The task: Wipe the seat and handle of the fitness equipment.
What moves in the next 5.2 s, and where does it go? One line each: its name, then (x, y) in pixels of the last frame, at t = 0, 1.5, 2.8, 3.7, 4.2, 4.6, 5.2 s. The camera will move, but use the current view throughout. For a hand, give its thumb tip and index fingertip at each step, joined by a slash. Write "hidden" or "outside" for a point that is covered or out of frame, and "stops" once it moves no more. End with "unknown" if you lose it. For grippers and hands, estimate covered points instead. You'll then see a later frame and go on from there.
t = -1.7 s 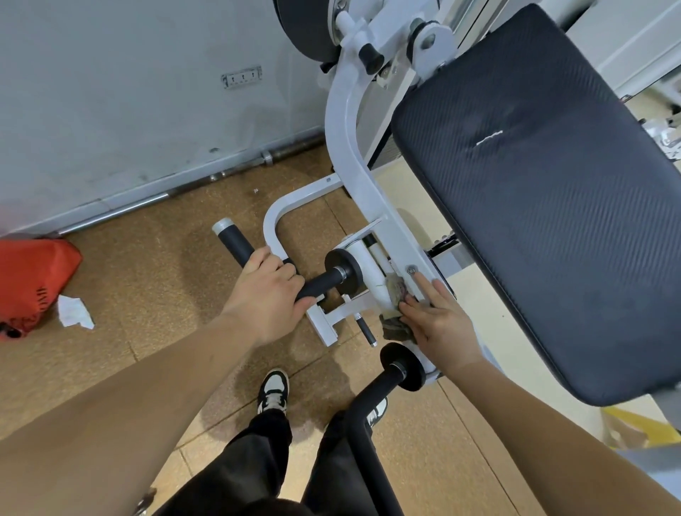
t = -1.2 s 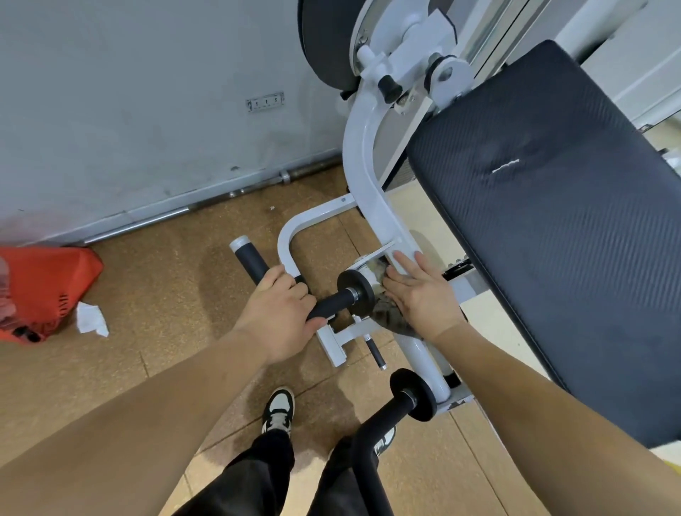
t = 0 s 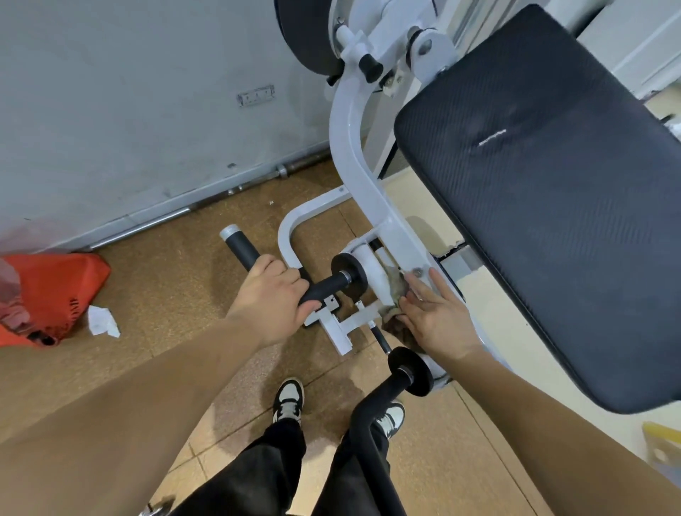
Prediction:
gray-brown cleaning cloth: (396, 296) (399, 230) (389, 220) (363, 176) (357, 171) (347, 130) (348, 148)
left hand: (318, 300)/(298, 298) (402, 226)/(419, 212) (415, 247)/(429, 239) (380, 201)/(395, 185) (376, 200)/(393, 177) (352, 156)/(370, 137) (364, 180)/(363, 143)
right hand: (404, 306)/(406, 299) (462, 214)/(495, 185) (468, 202)/(517, 175) (431, 157)/(504, 150) (430, 159)/(500, 154) (429, 158)/(500, 151) (422, 133)/(467, 107)

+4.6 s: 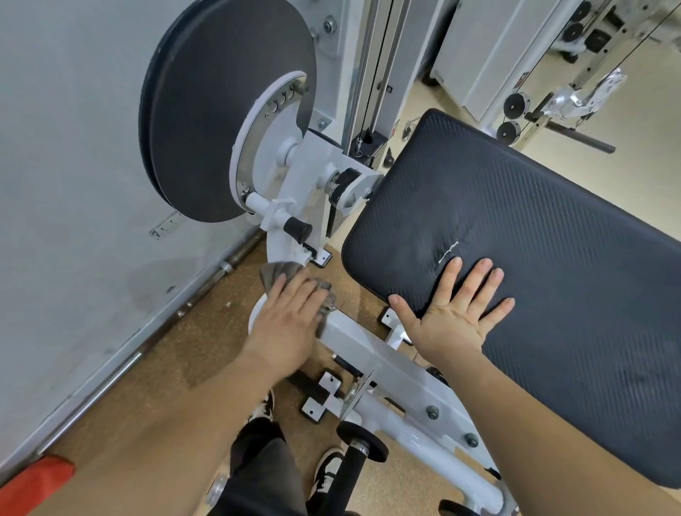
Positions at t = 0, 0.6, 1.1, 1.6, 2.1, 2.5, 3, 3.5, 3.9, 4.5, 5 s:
gray-brown cleaning cloth: (295, 286) (305, 308) (297, 265) (298, 259) (302, 280) (303, 280) (305, 287) (321, 306) (315, 294) (296, 254) (294, 267)
left hand: (312, 314)/(322, 282) (335, 337)/(318, 296) (313, 280)/(280, 251) (311, 282)/(278, 251) (317, 290)/(276, 271) (322, 284)/(269, 264) (330, 304)/(305, 271) (340, 329)/(329, 304) (326, 288)/(284, 253) (290, 249)/(258, 227) (276, 249)/(276, 233)
right hand: (394, 295)/(459, 261) (377, 273)/(410, 232) (376, 249)/(400, 214) (375, 250)/(400, 214) (375, 248)/(399, 213) (375, 248)/(400, 212) (375, 247)/(399, 212) (376, 248)/(400, 213) (377, 249)/(400, 214) (374, 250)/(400, 215) (369, 244)/(402, 218)

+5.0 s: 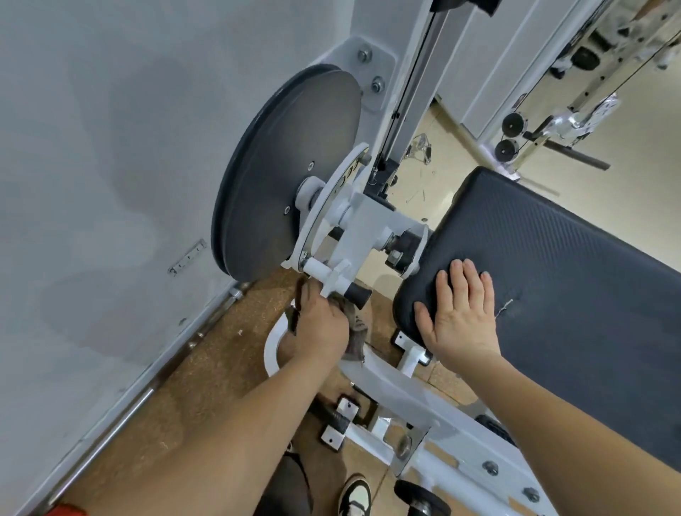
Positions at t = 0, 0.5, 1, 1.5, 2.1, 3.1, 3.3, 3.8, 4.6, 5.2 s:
gray-brown cleaning cloth: (343, 323) (315, 285) (350, 273) (334, 272) (387, 216) (368, 236) (382, 222) (381, 244) (366, 242) (396, 253)
left hand: (325, 306)/(321, 287) (330, 298)/(331, 278) (358, 281)/(357, 278) (361, 277)/(365, 273) (378, 249)/(394, 198) (403, 267)/(389, 228) (400, 249)/(387, 209) (420, 227)/(432, 210) (459, 247)/(451, 232) (413, 244)/(435, 236)
right hand: (422, 302)/(451, 273) (418, 304)/(449, 280) (416, 305)/(447, 277) (415, 305)/(446, 276) (424, 264)/(457, 227) (417, 272)/(455, 231) (419, 273)/(455, 231) (421, 269)/(455, 230) (462, 259)/(462, 237) (459, 254)/(457, 244)

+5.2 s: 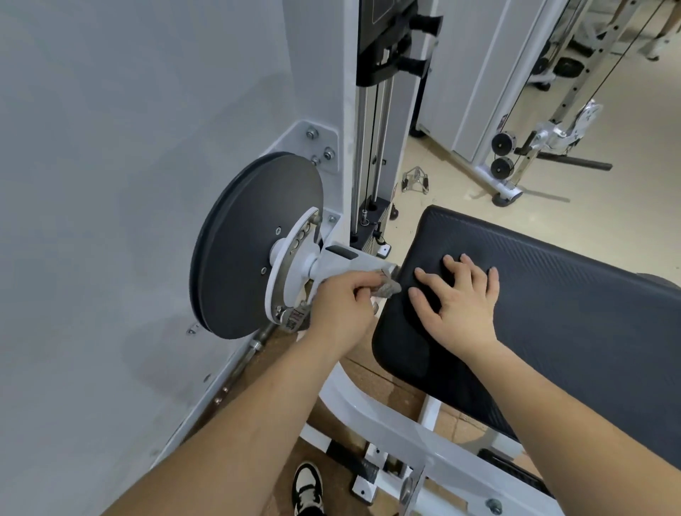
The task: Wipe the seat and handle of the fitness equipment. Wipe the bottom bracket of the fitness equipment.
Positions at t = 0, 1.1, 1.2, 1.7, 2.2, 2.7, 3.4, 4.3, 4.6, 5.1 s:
gray-brown cleaning cloth: (351, 298) (283, 279) (293, 235) (292, 231) (289, 234) (258, 307) (185, 490) (292, 426) (333, 409) (359, 407)
left hand: (365, 288)/(384, 278) (229, 262)/(215, 208) (230, 259)/(209, 208) (231, 256)/(219, 226) (231, 259)/(209, 221) (224, 256)/(207, 217) (184, 490)/(183, 487) (292, 405)/(296, 402) (331, 392)/(336, 387) (365, 400)/(369, 396)
right hand: (417, 288)/(418, 278) (267, 272)/(297, 255) (284, 243)/(306, 228) (287, 247)/(304, 222) (280, 252)/(302, 222) (268, 300)/(271, 281) (210, 466)/(215, 453) (305, 406)/(307, 412) (346, 398)/(347, 409) (380, 411)/(381, 429)

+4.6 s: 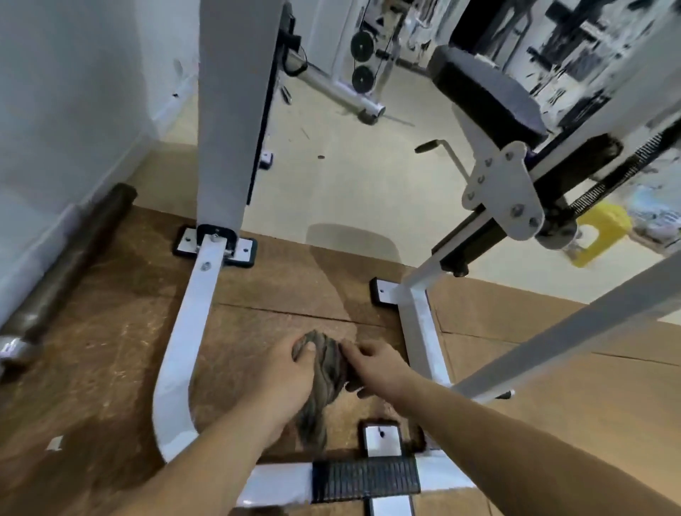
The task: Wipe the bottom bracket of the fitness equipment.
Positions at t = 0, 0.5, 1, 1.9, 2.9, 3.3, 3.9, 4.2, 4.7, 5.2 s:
gray-brown cleaning cloth: (321, 378) (349, 361) (355, 358) (390, 319) (403, 337) (402, 332) (403, 322) (404, 326) (410, 331) (406, 335)
left hand: (310, 337)/(311, 327) (358, 341)/(359, 334) (359, 335)/(361, 333) (422, 318)/(414, 304) (431, 339)/(413, 320) (433, 328)/(411, 308) (435, 330)/(427, 307) (436, 329)/(412, 308) (438, 341)/(412, 314) (429, 340)/(412, 317)
right hand: (342, 338)/(345, 366) (380, 354)/(388, 385) (379, 352)/(388, 382) (402, 365)/(411, 383) stops

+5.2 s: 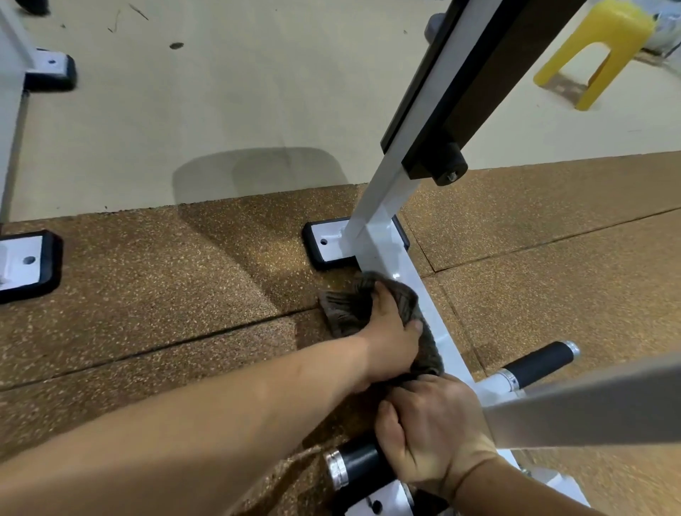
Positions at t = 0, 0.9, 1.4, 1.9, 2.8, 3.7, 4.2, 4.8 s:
gray-brown cleaning cloth: (378, 317) (433, 404) outside (387, 490) (483, 465) (505, 466) (486, 456) (487, 444)
left hand: (417, 317)/(380, 279) (443, 467)/(443, 419) outside/(469, 501) (428, 493)/(398, 478) (511, 484)/(454, 430) (518, 461)/(462, 442) (524, 508)/(451, 456) (520, 451)/(463, 417)
right hand: (381, 405)/(405, 426) (475, 490)/outside (516, 495)/(521, 487) (517, 488)/(517, 479) (543, 477)/(531, 459) (556, 479)/(555, 505) (557, 479)/(558, 512) (556, 481)/(552, 506)

